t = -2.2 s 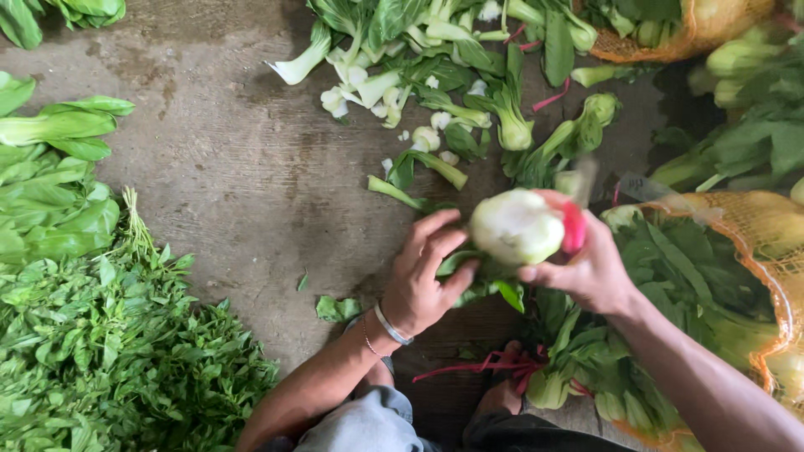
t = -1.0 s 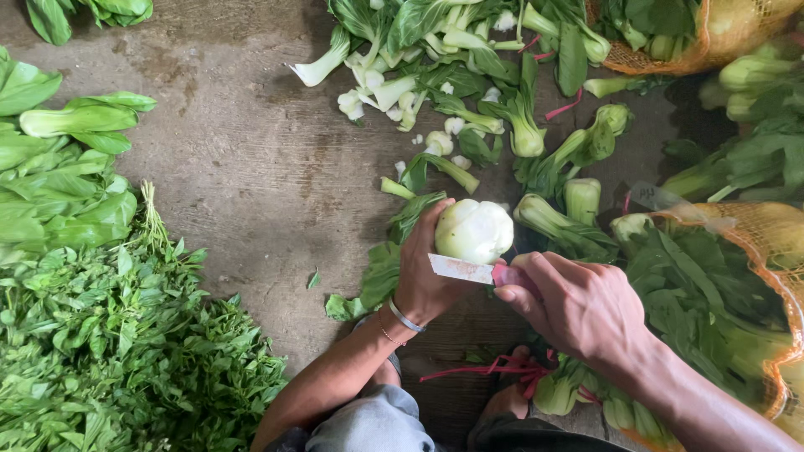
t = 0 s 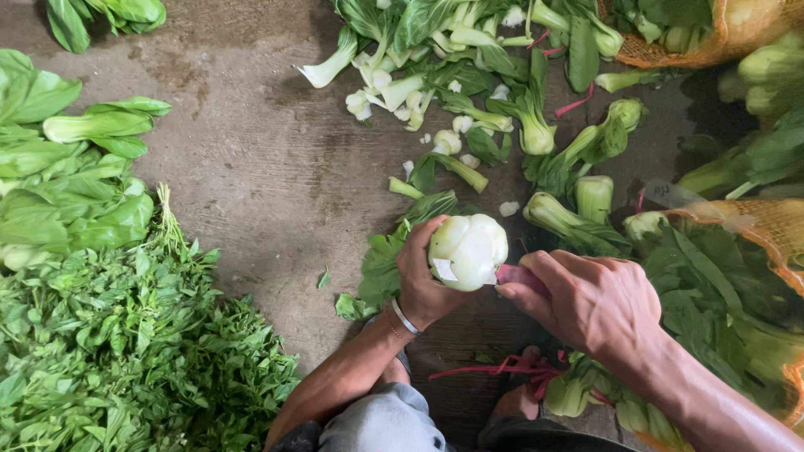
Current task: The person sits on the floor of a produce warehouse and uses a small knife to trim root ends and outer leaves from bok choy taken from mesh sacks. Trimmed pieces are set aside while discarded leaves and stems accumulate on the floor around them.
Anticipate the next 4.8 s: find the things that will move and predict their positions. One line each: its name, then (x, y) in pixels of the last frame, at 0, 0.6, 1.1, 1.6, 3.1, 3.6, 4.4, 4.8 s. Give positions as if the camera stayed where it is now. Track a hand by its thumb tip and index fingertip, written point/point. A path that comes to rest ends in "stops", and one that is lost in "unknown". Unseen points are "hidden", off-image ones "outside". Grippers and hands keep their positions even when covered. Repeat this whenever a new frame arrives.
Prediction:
small knife with pink handle: (498, 274) (554, 204) (516, 230) (545, 204) (497, 277) (491, 286) (495, 289) (511, 283)
bok choy head: (467, 251) (465, 254) (486, 262) (508, 241) (457, 251) (466, 254) (468, 266) (473, 270)
left hand: (490, 269)/(443, 218) (494, 293)/(448, 219) (501, 300)/(454, 221) (515, 295)/(468, 182) (475, 295)/(454, 215) (486, 293)/(463, 220) (483, 306)/(462, 231) (491, 313)/(471, 234)
right hand: (507, 293)/(535, 279) (523, 271)/(551, 212) (494, 303)/(509, 217) (509, 251)/(532, 209) (501, 293)/(518, 269) (498, 300)/(523, 286) (502, 302)/(525, 286) (512, 292)/(544, 285)

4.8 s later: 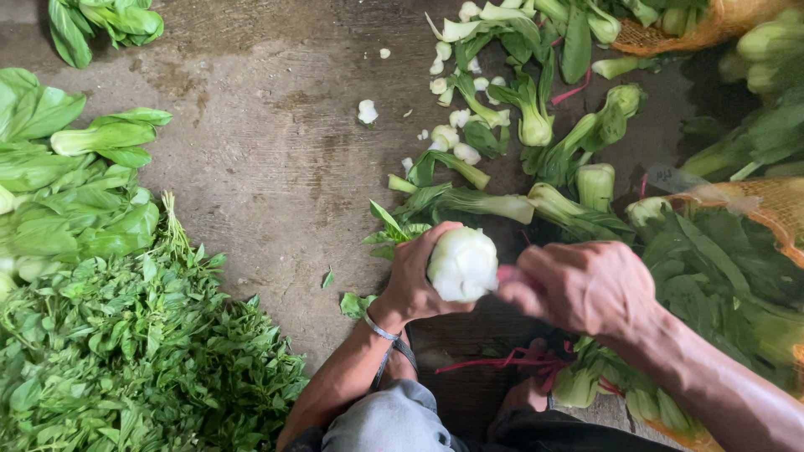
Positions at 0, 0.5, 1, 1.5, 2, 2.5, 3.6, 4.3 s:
small knife with pink handle: (501, 275) (568, 208) (540, 227) (546, 252) (559, 229) (576, 205) (542, 199) (542, 198)
bok choy head: (461, 264) (443, 243) (400, 254) (86, 189) (104, 151) stops
slender bok choy head: (572, 213) (572, 213) (572, 213) (572, 213) (572, 213) (556, 208) (468, 219) (487, 254)
left hand: (484, 306)/(461, 227) (476, 263)/(459, 216) (383, 208)/(410, 210) (90, 180)/(105, 199) (389, 212)/(371, 198) (436, 295)/(435, 260) (492, 233)/(483, 198) (493, 250)/(487, 217)
right hand: (502, 284)/(535, 276) (568, 208)/(540, 208) (545, 239)/(540, 246) (537, 261)/(541, 261) (575, 253)/(587, 250) (590, 234)/(604, 218) (496, 241)/(520, 212) (507, 251)/(520, 237)

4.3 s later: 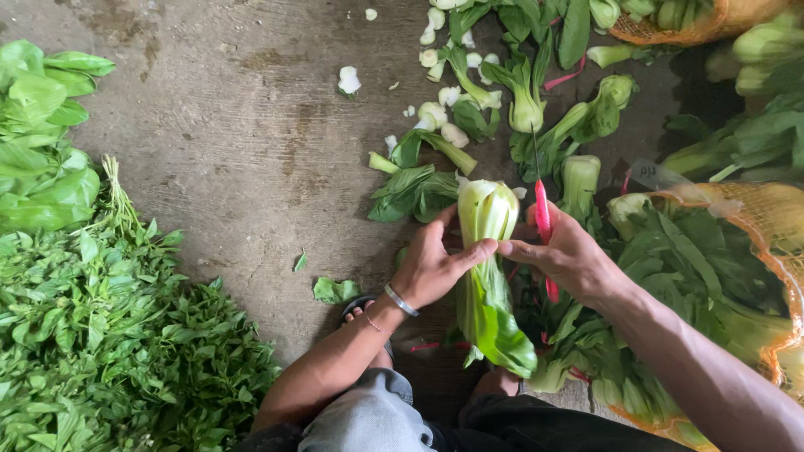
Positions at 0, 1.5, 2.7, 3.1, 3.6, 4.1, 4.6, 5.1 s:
small knife with pink handle: (540, 195) (568, 136) (556, 208) (538, 195) (519, 263) (509, 275) (568, 199) (540, 221)
slender bok choy head: (489, 257) (471, 280) stops
bok choy head: (579, 186) (554, 169) (453, 230) (475, 247) (483, 256) (479, 265) (502, 356) (500, 292)
left hand: (489, 249)/(481, 212) (437, 256)/(425, 231) (405, 172)/(448, 183) (454, 203)/(461, 189) (470, 273)/(483, 208) (460, 302)/(475, 224) (461, 386)/(503, 309) (465, 288)/(482, 228)
right hand: (501, 249)/(513, 234) (540, 182)/(578, 165) (544, 222)/(558, 207) (553, 214)/(550, 202) (537, 271)/(558, 262) (525, 286)/(557, 275) (570, 209)/(598, 221) (523, 277)/(503, 237)

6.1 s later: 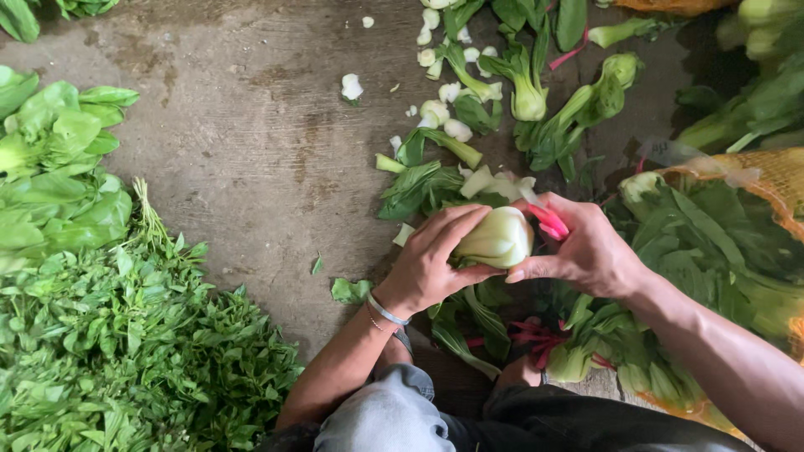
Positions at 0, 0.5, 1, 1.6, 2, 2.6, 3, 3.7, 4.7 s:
small knife with pink handle: (540, 213) (509, 238) (509, 246) (549, 188) (546, 208) (556, 225) (552, 252) (591, 227) (725, 177)
bok choy head: (492, 239) (443, 229) (473, 245) (423, 231) (250, 71) hidden hidden hidden hidden
bok choy head: (574, 352) (574, 352) (574, 352) (574, 352) (574, 352) (574, 352) (574, 352) (574, 352) (608, 346)
left hand: (497, 272)/(485, 208) (423, 228)/(443, 192) (444, 256)/(479, 224) (402, 209)/(447, 204) (210, 97)/(275, 77) (415, 201)/(419, 198) (419, 210)/(425, 208) (511, 341)/(506, 316) (596, 385)/(615, 323)
right hand: (509, 279)/(506, 212) (515, 279)/(528, 215) (522, 259)/(552, 237) (562, 193)/(579, 207) (557, 207)/(560, 211) (554, 260)/(560, 222) (570, 275)/(573, 259) (589, 250)/(599, 253) (684, 191)/(679, 193)

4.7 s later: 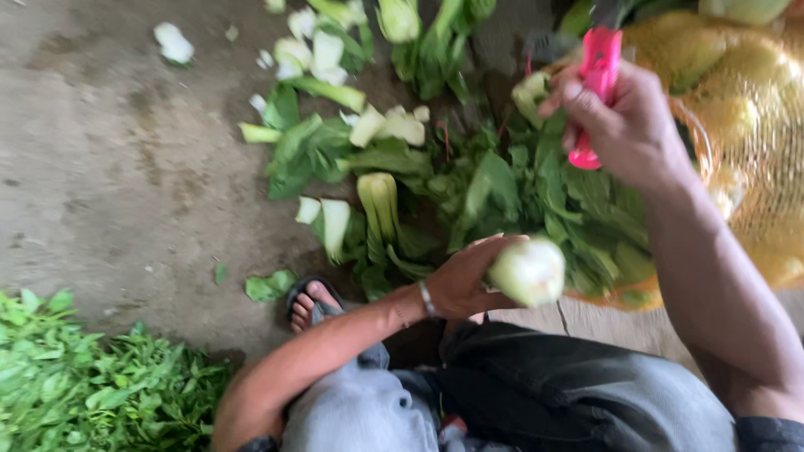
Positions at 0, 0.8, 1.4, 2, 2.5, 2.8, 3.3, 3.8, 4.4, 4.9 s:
small knife with pink handle: (601, 63) (383, 203) (385, 205) (456, 84) (394, 149) (383, 139) (380, 158) (433, 151) (398, 184) (382, 202)
bok choy head: (525, 269) (348, 183) (353, 193) (371, 230) (372, 203) (380, 226) (418, 261) (436, 248) (347, 178) (349, 190)
left hand: (521, 310)/(528, 244) (385, 223)/(329, 142) (388, 218)/(322, 154) (402, 263)/(347, 183) (359, 219)/(359, 153) (335, 206)/(367, 174) (305, 211)/(357, 213) (324, 202)/(350, 171) (396, 200)/(325, 144) (391, 208)/(330, 160)
right hand: (564, 88)/(560, 92) (397, 213)/(420, 194) (395, 222)/(419, 195) (452, 106)/(494, 98) (382, 232)/(374, 158) (373, 217)/(366, 164) (400, 226)/(382, 216) (464, 220)/(399, 192) (402, 202)/(421, 164) (389, 220)/(418, 192)

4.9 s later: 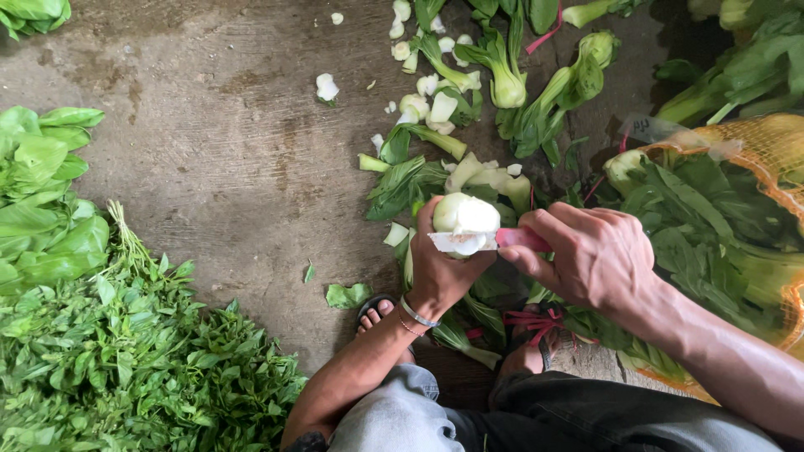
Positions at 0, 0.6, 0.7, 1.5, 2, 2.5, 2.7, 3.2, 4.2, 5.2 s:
small knife with pink handle: (498, 239) (580, 152) (559, 171) (546, 178) (538, 203) (541, 236) (570, 222) (642, 212) (529, 245) (462, 273)
bok choy head: (464, 225) (477, 267) (462, 247) (159, 189) outside hidden hidden hidden hidden hidden
large bok choy head: hidden hidden hidden hidden hidden (600, 297) (607, 290) (620, 264) (480, 194) (441, 207)
left hand: (494, 247)/(449, 198) (506, 288)/(464, 224) (502, 275)/(459, 212) (96, 222)/(141, 181) (303, 193)/(294, 194) (425, 238)/(422, 226) (446, 250)/(443, 240) (483, 288)/(479, 267) (392, 190)/(459, 178) (472, 252)/(415, 179)
right hand: (504, 253)/(529, 236) (572, 166)/(609, 185) (568, 176)/(587, 182) (525, 181)/(532, 167) (528, 226)/(534, 178) (549, 265)/(544, 235) (578, 258)/(587, 238) (628, 253)/(655, 254) (509, 276)/(498, 247) (485, 286)/(489, 251)

